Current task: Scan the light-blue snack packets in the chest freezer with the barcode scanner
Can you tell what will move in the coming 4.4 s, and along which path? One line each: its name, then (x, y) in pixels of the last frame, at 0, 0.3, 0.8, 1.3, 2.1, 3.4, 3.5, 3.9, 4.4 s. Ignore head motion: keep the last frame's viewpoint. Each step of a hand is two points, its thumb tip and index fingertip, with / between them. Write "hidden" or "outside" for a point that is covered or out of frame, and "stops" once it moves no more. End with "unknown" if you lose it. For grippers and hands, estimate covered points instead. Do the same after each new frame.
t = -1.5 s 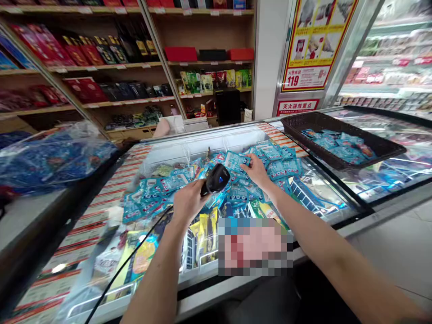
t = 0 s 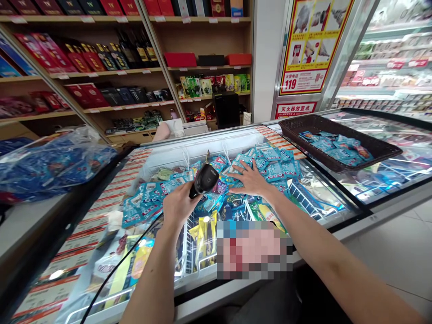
black corded barcode scanner: (205, 179) (203, 179) (198, 180) (126, 198) (102, 202) (164, 195) (166, 195) (175, 192) (207, 177)
bunch of light-blue snack packets: (150, 199) (150, 199) (150, 199) (150, 199) (133, 208) (194, 184) stops
light-blue snack packet: hidden hidden hidden hidden hidden (210, 165) (210, 166) (216, 160) (242, 155)
left hand: (201, 193)/(195, 185) (200, 193)/(194, 186) (195, 194)/(189, 186) (131, 211)/(119, 210) (109, 215)/(99, 216) (157, 211)/(153, 200) (158, 211)/(154, 199) (167, 207)/(164, 196) (203, 190)/(197, 182)
right hand: (231, 192)/(228, 175) (237, 185)/(236, 171) (233, 178)/(232, 169) (177, 196)/(177, 181) (132, 225)/(136, 202) (213, 171)/(210, 163) (212, 171)/(211, 162) (217, 169)/(220, 156) (245, 156)/(248, 153)

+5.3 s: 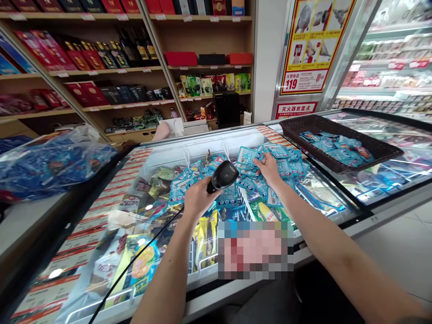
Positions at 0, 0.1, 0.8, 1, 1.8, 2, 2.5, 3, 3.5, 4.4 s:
black corded barcode scanner: (223, 176) (224, 176) (226, 178) (222, 178) (205, 175) (201, 174) (197, 173) (215, 180) (223, 183) (221, 182)
light-blue snack packet: (250, 158) (250, 159) (251, 157) (258, 155) (258, 158) (259, 158) (259, 158) hidden hidden hidden
light-blue snack packet: (227, 193) (227, 193) (227, 193) (227, 193) (227, 193) (227, 193) (231, 180) (244, 169) (245, 169) (249, 165)
left hand: (220, 189)/(216, 181) (221, 189)/(216, 181) (221, 191)/(217, 183) (217, 191)/(212, 183) (204, 188)/(197, 182) (201, 186)/(192, 183) (198, 185)/(188, 183) (211, 192)/(205, 188) (217, 196)/(213, 189) (216, 195)/(212, 188)
right hand: (254, 159)/(257, 156) (254, 160)/(257, 157) (257, 159)/(262, 151) (263, 157)/(267, 148) (250, 168)/(251, 165) (233, 190)/(236, 178) (233, 186)/(236, 170) (251, 164)/(247, 159) (252, 164)/(247, 159) (257, 161)/(253, 156)

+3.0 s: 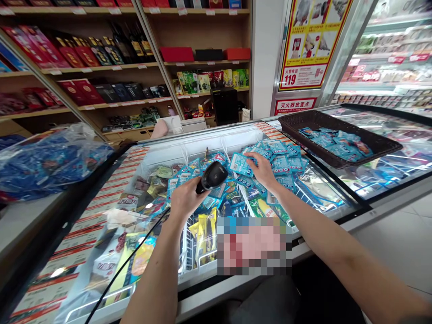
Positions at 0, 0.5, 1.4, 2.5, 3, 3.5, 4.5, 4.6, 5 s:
black corded barcode scanner: (213, 176) (221, 180) (219, 179) (197, 170) (189, 170) (190, 171) (218, 177) (218, 177) (222, 178)
light-blue snack packet: (242, 166) (243, 165) (247, 162) (255, 161) hidden hidden hidden hidden hidden
light-blue snack packet: hidden hidden hidden hidden (212, 170) (213, 170) (251, 156) (251, 155) (248, 159)
left hand: (209, 189)/(202, 185) (215, 192)/(211, 186) (213, 191)/(210, 184) (199, 182)/(189, 181) (192, 182)/(182, 182) (192, 183)/(183, 181) (212, 190)/(208, 182) (213, 189)/(209, 182) (216, 190)/(213, 182)
right hand: (249, 160)/(245, 155) (250, 160)/(245, 156) (255, 157)/(251, 152) (257, 159)/(258, 157) (221, 176)/(216, 167) (215, 180)/(214, 161) (254, 158)/(257, 156) (253, 160)/(257, 155) (249, 162)/(255, 151)

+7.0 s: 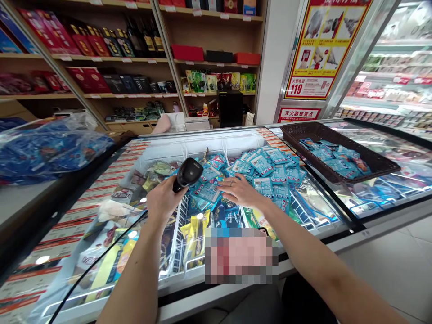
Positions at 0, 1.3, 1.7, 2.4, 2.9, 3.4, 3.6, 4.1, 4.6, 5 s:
black corded barcode scanner: (188, 174) (186, 174) (207, 180) (215, 183) (217, 184) (217, 184) (211, 179) (194, 171) (182, 178) (176, 178)
light-blue snack packet: (211, 193) (224, 191) (246, 168) (245, 169) (245, 169) (251, 166) (259, 164) (257, 166) hidden hidden
left hand: (187, 187)/(179, 181) (185, 187)/(178, 181) (200, 193)/(197, 184) (207, 195)/(205, 186) (208, 196)/(206, 187) (208, 196)/(207, 186) (204, 192)/(200, 182) (192, 185)/(184, 179) (179, 191)/(172, 184) (174, 191)/(167, 186)
right hand: (225, 196)/(217, 190) (224, 186)/(230, 177) (255, 167)/(257, 165) (254, 167)/(255, 164) (254, 167)/(255, 165) (260, 164)/(261, 159) (268, 163)/(267, 160) (257, 170)/(262, 164) (244, 174)/(242, 170) (214, 190)/(208, 177)

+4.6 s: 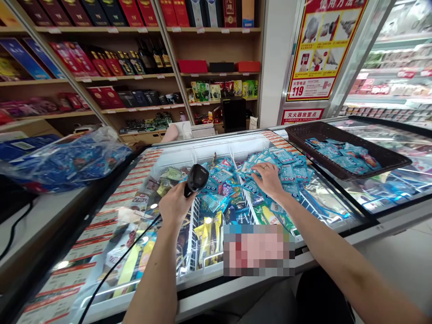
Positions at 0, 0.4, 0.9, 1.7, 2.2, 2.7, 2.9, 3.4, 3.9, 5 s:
black corded barcode scanner: (196, 179) (191, 179) (191, 179) (221, 186) (223, 186) (228, 185) (228, 185) (229, 186) (226, 186) (194, 176)
light-blue snack packet: hidden (222, 176) (225, 178) (251, 167) (251, 169) (250, 171) (250, 171) (250, 170) (256, 164) hidden
left hand: (195, 190)/(188, 185) (191, 191)/(184, 186) (190, 191)/(183, 187) (213, 197)/(212, 188) (215, 197)/(214, 188) (220, 195)/(219, 186) (220, 196)/(219, 187) (219, 197)/(220, 187) (217, 197)/(217, 187) (194, 188)/(187, 182)
right hand: (254, 173)/(252, 169) (226, 189)/(220, 177) (228, 180)/(226, 178) (262, 166)/(259, 160) (261, 167)/(257, 162) (260, 168)/(256, 163) (260, 168)/(256, 163) (260, 168)/(256, 163) (267, 162)/(265, 156) (225, 186)/(227, 177)

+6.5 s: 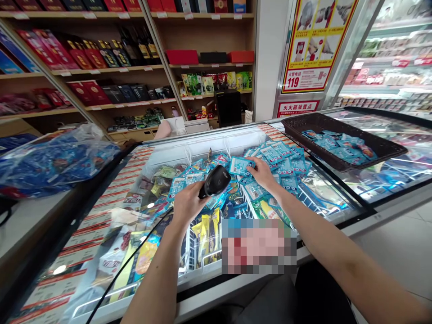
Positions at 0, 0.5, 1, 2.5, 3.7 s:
black corded barcode scanner: (215, 181) (219, 184) (215, 182) (170, 172) (203, 176)
light-blue snack packet: hidden hidden hidden (191, 186) (241, 164)
left hand: (209, 194)/(206, 184) (211, 196)/(209, 187) (207, 195)/(206, 185) (173, 183)/(164, 181) (197, 190)/(192, 181)
right hand: (249, 167)/(246, 159) (248, 167)/(246, 159) (251, 164)/(250, 155) (207, 198)/(196, 183) (249, 166)/(249, 159)

